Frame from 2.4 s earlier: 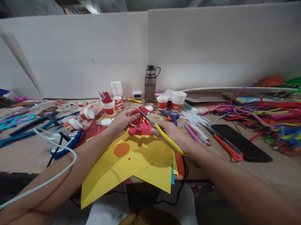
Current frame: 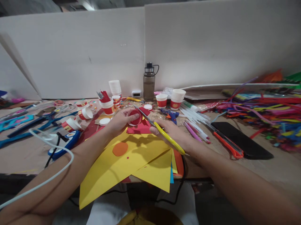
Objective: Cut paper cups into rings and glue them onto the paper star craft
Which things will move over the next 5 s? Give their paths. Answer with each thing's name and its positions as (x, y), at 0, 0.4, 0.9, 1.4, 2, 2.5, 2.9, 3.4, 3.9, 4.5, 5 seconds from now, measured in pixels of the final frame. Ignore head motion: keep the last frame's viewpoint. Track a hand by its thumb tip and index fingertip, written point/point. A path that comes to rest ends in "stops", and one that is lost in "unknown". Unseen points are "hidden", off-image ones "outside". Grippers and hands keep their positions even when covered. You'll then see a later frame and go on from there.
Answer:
left hand: (141, 115)/(141, 113) (140, 116)/(140, 114) (140, 114)/(142, 111) (140, 114)/(140, 112) (140, 115)/(141, 113) (140, 115)/(141, 113) (141, 116)/(140, 114) (141, 115)/(141, 114) (141, 116)/(140, 114) (140, 117)/(139, 116) (142, 121)/(141, 120)
right hand: (148, 129)/(152, 133) (148, 129)/(152, 133) (149, 127)/(150, 132) (148, 131)/(147, 126) (148, 130)/(146, 125) (148, 131)/(147, 128) (148, 131)/(146, 124) (148, 131)/(146, 124) (149, 131)/(149, 129) (148, 134)/(149, 123) (148, 134)/(150, 124)

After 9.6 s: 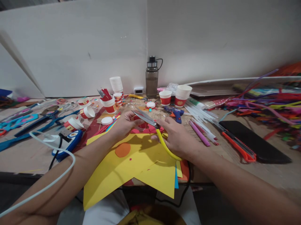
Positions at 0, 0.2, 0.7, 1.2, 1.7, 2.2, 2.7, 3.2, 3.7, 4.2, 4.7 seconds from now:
left hand: (145, 120)/(144, 119) (143, 118)/(143, 115) (145, 118)/(142, 116) (145, 118)/(142, 116) (144, 118)/(142, 116) (145, 119)/(142, 118) (144, 119)/(142, 117) (144, 119)/(141, 118) (144, 120)/(142, 117) (143, 119)/(139, 114) (144, 118)/(140, 113)

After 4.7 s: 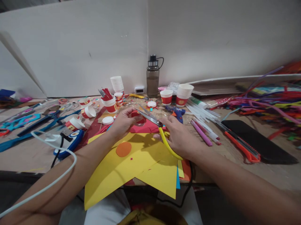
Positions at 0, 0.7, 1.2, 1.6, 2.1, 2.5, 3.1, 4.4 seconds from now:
yellow-handled scissors: (161, 129) (160, 130) (160, 129) (160, 130) (160, 129) (160, 130) (160, 130) (167, 122)
left hand: (145, 117)/(141, 112) (147, 120)/(144, 116) (147, 122)/(145, 116) (148, 124)/(146, 118) (145, 118)/(144, 115) (146, 118)/(143, 117) (146, 119)/(144, 118) (139, 117)/(137, 109)
right hand: (155, 135)/(156, 122) (153, 135)/(155, 123) (154, 136)/(155, 122) (153, 136)/(155, 122) (153, 137)/(155, 121) (153, 137)/(154, 122) (154, 137)/(155, 122) (158, 126)/(157, 117)

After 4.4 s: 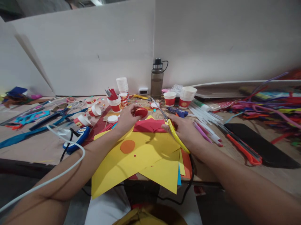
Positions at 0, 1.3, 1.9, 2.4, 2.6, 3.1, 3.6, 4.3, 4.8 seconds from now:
yellow-handled scissors: (170, 122) (164, 128) stops
red paper cup ring: (141, 113) (146, 120) (146, 121) (145, 120) (145, 120) (145, 118) (146, 119) stops
left hand: (143, 117)/(141, 109) (150, 122)/(151, 118) (151, 126)/(152, 121) (150, 122)/(150, 120) (150, 122)/(150, 119) (147, 118)/(146, 115) (150, 122)/(149, 119) (149, 120)/(149, 117) (151, 121)/(151, 118)
right hand: (161, 126)/(161, 117) (160, 131)/(158, 119) (161, 133)/(159, 122) (161, 133)/(160, 122) (161, 132)/(160, 122) (160, 132)/(160, 120) (158, 135)/(159, 122) stops

